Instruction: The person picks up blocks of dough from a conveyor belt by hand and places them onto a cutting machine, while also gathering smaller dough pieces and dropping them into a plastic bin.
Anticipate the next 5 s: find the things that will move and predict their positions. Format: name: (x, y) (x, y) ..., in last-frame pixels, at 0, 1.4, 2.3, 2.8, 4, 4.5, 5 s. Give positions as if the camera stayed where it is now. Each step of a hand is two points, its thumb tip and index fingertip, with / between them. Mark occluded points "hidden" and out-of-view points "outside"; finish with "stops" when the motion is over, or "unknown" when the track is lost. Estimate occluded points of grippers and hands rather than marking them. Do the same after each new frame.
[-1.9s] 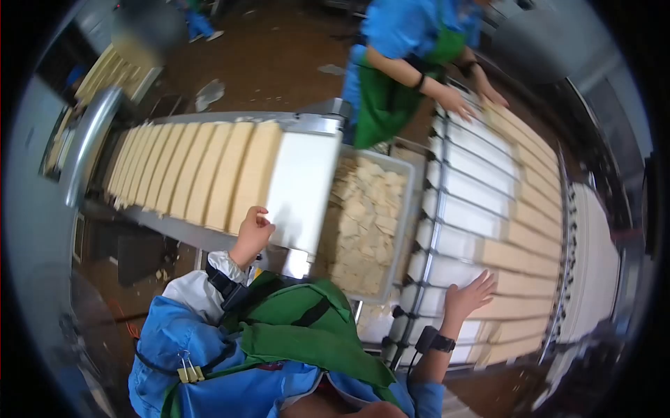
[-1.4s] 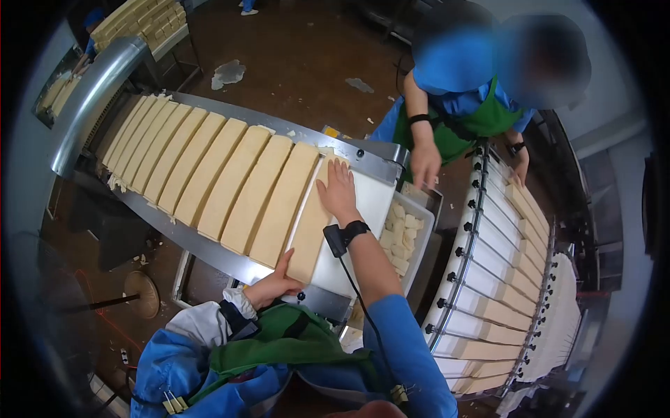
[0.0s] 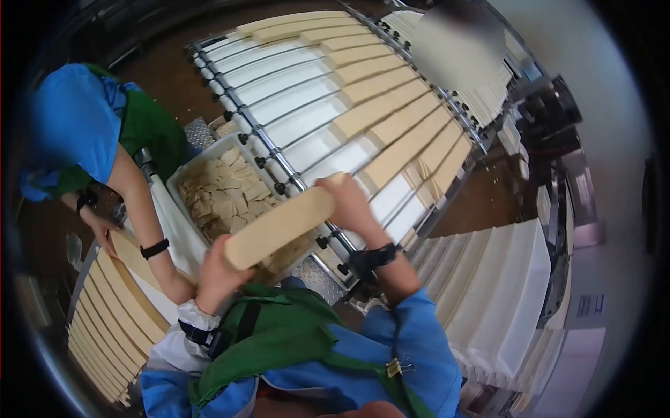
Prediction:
long dough block: (281, 226) (391, 206) (400, 188) stops
left hand: (250, 271)/(231, 238) (366, 227)/(359, 224) (178, 255)/(160, 250) (192, 299)/(188, 286) (200, 312)/(194, 299) (190, 308)/(181, 297) (178, 331)/(163, 319)
right hand: (327, 207)/(316, 185) (402, 194)/(421, 181) (319, 232)/(335, 207) (319, 230)/(332, 206) (315, 243)/(328, 215) (290, 243)/(298, 211) (124, 268)/(111, 254)

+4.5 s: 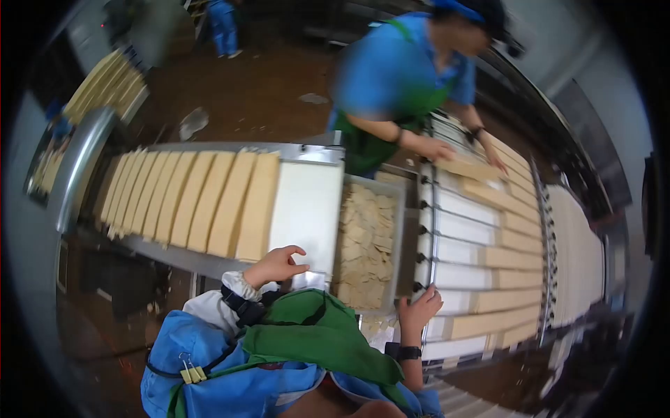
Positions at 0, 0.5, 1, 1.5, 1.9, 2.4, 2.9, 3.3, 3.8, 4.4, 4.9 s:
long dough block: (259, 206) (263, 206) (267, 209) (297, 216) (320, 234) (465, 261) (496, 277) (493, 275) (486, 277) stops
left hand: (306, 270)/(301, 256) (261, 268)/(253, 248) (262, 264)/(260, 246) (280, 255)/(273, 234) (288, 253)/(281, 230) (422, 273)/(424, 243) (463, 279)/(461, 262) (453, 274)/(455, 260) (444, 285)/(446, 278) (282, 260)/(276, 240) (249, 266)/(237, 244)
right hand: (404, 297)/(430, 283) (270, 189)/(271, 170) (266, 176)/(275, 160) (319, 183)/(339, 174) (352, 238)/(352, 220) (471, 279)/(479, 256) (481, 285)/(493, 273) (463, 299)/(470, 291) (450, 282)/(457, 274) (315, 219)/(315, 200) (254, 176)/(263, 160)

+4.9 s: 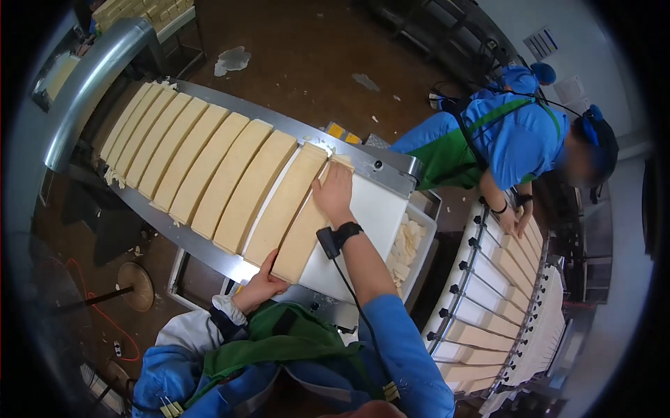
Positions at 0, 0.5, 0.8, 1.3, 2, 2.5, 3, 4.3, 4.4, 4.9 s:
long dough block: (307, 228) (347, 246) (366, 261) (481, 288) (497, 302) stops
long dough block: hidden hidden hidden hidden (296, 214) (296, 214) (296, 214) (344, 255) (357, 265) (441, 388)
left hand: (288, 287)/(274, 252) (310, 283)/(303, 243) (328, 277)/(326, 249) (467, 293)/(475, 269) (479, 289)/(483, 283) (473, 286)/(478, 274) (293, 287)/(282, 258) (303, 269)/(305, 242) (315, 274)/(320, 250) (421, 398)/(431, 376)
right hand: (316, 179)/(332, 164) (373, 219)/(395, 210) (397, 267)/(404, 244) (483, 302)/(497, 285) (453, 333)/(464, 326) (460, 325)/(469, 319) (351, 239)/(358, 220) (375, 268)/(387, 243) (391, 278)/(399, 261) (453, 394)/(467, 382)

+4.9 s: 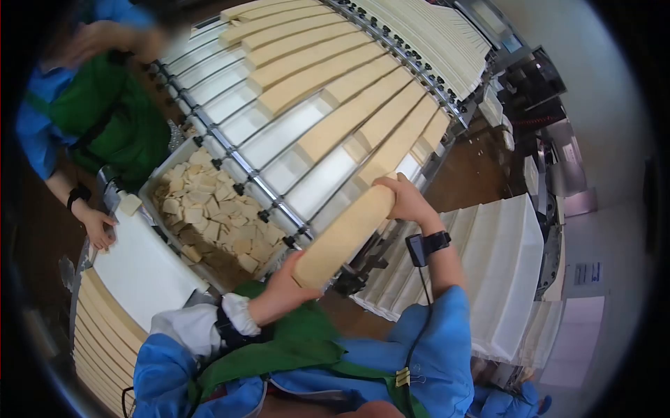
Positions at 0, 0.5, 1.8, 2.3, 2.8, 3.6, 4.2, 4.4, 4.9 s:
long dough block: (344, 236) (386, 205) (415, 162) (415, 162) (415, 162) hidden hidden hidden hidden
long dough block: hidden hidden (112, 320) (112, 320) (112, 320) (117, 325) (135, 301) (142, 291) (240, 155)
left hand: (319, 291)/(304, 253) (371, 244)/(360, 220) (298, 240)/(299, 228) (177, 293)/(168, 286) (159, 351)/(147, 346) (148, 351)/(141, 340) (159, 332)/(136, 320) (158, 319)/(138, 310) (215, 201)/(190, 174)
right hand: (382, 212)/(371, 184) (402, 157)/(413, 158) (382, 199)/(398, 168) (268, 227)/(265, 204) (115, 327)/(100, 316) (91, 298)/(85, 279) (150, 273)/(127, 253) (159, 254)/(145, 246) (277, 136)/(269, 115)

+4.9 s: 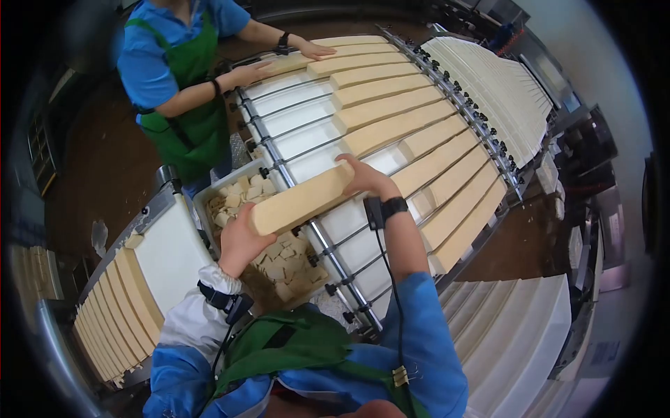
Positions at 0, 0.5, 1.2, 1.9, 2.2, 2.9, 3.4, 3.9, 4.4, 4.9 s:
long dough block: (304, 201) (368, 169) (383, 163) stops
long dough block: hidden hidden (133, 308) (133, 308) (131, 311) (137, 312) (166, 294) (212, 279) (364, 251) (383, 235)
left hand: (271, 237)/(252, 205) (332, 187)/(323, 182) (236, 233)/(224, 226) (163, 343)/(153, 340) (168, 347)/(153, 339) (161, 342)/(155, 332) (171, 333)/(152, 312) (203, 307)/(184, 282) (337, 288)/(329, 263) (356, 259)/(345, 245)
right hand: (341, 188)/(337, 164) (364, 231)/(370, 217) (327, 260)/(328, 249) (170, 323)/(162, 315) (128, 300)/(119, 282) (118, 273)/(114, 259) (174, 263)/(186, 238) (254, 267)/(245, 246) (399, 234)/(393, 208) (415, 189)/(429, 195)

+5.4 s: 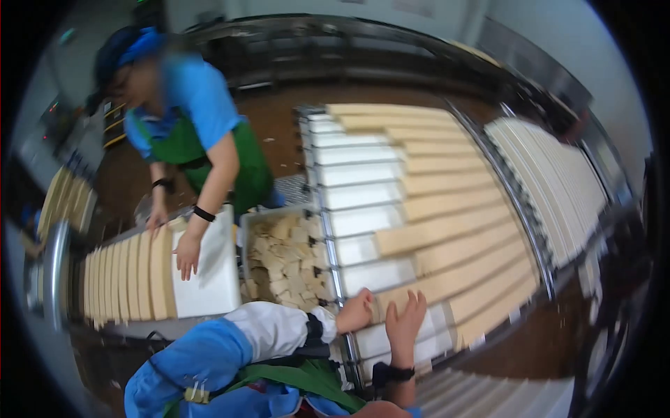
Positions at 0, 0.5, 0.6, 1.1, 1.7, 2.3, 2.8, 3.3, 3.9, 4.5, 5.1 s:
long dough block: hidden (142, 275) (142, 275) (142, 275) (142, 275) (142, 275) (145, 269) (146, 275) (172, 269) (246, 278) (349, 281)
left hand: (369, 309)/(368, 300) (252, 284)/(247, 267) (226, 284)/(223, 268) (190, 295)/(192, 285) (202, 299)/(206, 293) (191, 300)/(189, 293) (165, 320)/(157, 309) (161, 314)/(160, 302) (174, 310)/(168, 288) (222, 300)/(218, 273) (310, 300)/(304, 268)
right hand: (393, 304)/(412, 291) (349, 311)/(369, 294) (345, 310)/(366, 294) (328, 317)/(346, 298) (328, 317)/(341, 301) (280, 304)/(292, 279) (158, 259)/(157, 241) (152, 246)/(155, 232) (191, 258)/(211, 233) (295, 281)/(297, 257) (391, 245)/(407, 258)

